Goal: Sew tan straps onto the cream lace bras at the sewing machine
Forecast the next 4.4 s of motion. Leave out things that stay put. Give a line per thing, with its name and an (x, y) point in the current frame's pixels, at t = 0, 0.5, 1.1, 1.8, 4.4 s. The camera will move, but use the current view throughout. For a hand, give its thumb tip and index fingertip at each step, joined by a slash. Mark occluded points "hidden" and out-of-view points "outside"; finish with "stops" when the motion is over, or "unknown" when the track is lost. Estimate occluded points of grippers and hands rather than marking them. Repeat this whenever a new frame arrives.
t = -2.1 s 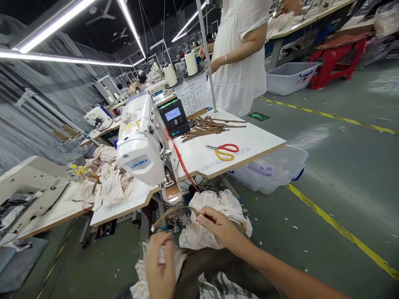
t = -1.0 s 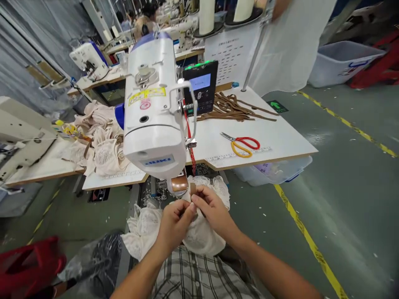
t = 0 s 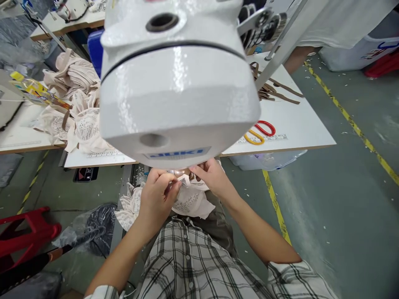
cream lace bra: (192, 198) (196, 198) (201, 192) (206, 196) (199, 186)
left hand: (177, 183)/(177, 181) (184, 179)/(186, 176) (178, 183)/(177, 180) (189, 195)/(191, 202) (190, 188)/(189, 169)

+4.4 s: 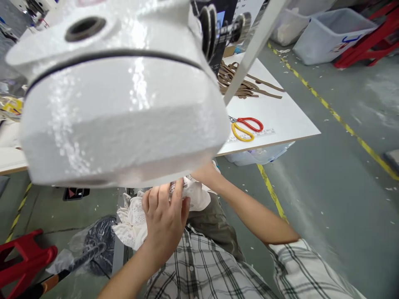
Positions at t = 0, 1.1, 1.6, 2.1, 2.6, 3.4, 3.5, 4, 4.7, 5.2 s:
cream lace bra: (193, 194) (179, 196) (188, 203) (210, 202) (198, 211) (194, 207) (193, 206) (188, 204) (188, 203) (196, 202)
tan strap: hidden hidden hidden (201, 188) (182, 226) (186, 235) (187, 234) (179, 219) (181, 217) (170, 213)
left hand: (185, 197)/(181, 178) (151, 184)/(156, 191) (159, 192)/(163, 189) (190, 222)/(201, 208) (182, 232)/(184, 244) (186, 232)/(188, 232) (185, 226)/(186, 232) (177, 221)/(178, 220) (180, 218)/(182, 219) (171, 214)/(172, 215)

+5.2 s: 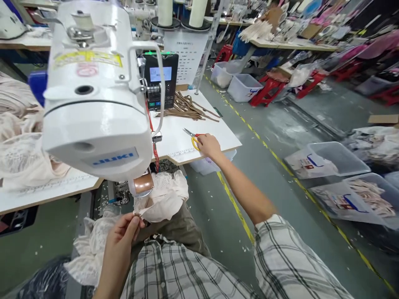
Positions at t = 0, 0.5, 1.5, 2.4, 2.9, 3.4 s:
cream lace bra: (161, 202) (148, 212) (147, 208) (149, 211) (151, 212) (157, 204)
red and yellow scissors: (195, 140) (208, 193) (172, 224) (193, 205) (198, 171) (196, 142)
left hand: (138, 216)/(140, 218) (132, 219)/(136, 224) (135, 219)/(139, 226) (135, 219)/(138, 225) (130, 214)/(135, 226) (134, 222)/(140, 226)
right hand: (198, 140)/(198, 138) (197, 197)/(195, 183) (170, 229)/(162, 218) (189, 212)/(182, 201) (191, 177)/(190, 168) (146, 228)/(143, 228)

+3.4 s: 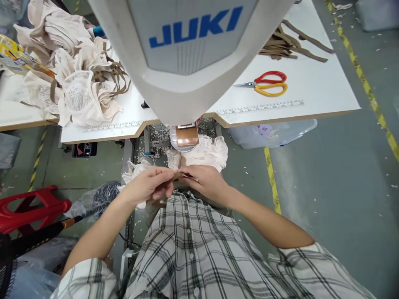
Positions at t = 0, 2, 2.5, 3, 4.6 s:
cream lace bra: (199, 161) (226, 183) (198, 162) (202, 165) (208, 189)
left hand: (174, 171)/(178, 177) (188, 173)/(191, 172) (196, 170)/(192, 155) (194, 179)/(196, 176) (59, 137)/(70, 125)

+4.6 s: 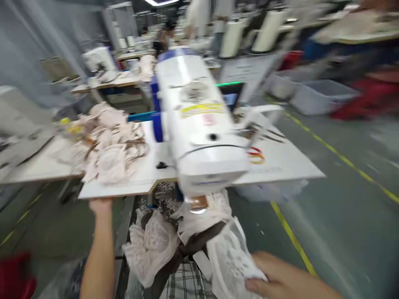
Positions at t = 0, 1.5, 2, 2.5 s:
cream lace bra: (228, 257) hidden (249, 252) hidden
bunch of tan straps: (251, 133) (233, 132) (229, 134) (229, 134)
tan strap: hidden (272, 119) (272, 119) (259, 121)
right hand: (246, 287)/(250, 292) (233, 138)/(234, 136) (254, 133)/(258, 132) (266, 124)/(269, 124)

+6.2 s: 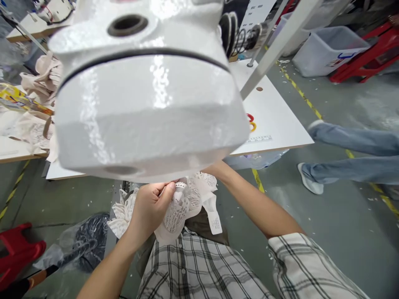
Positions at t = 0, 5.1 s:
left hand: (172, 184)/(178, 180) (170, 183)/(162, 178)

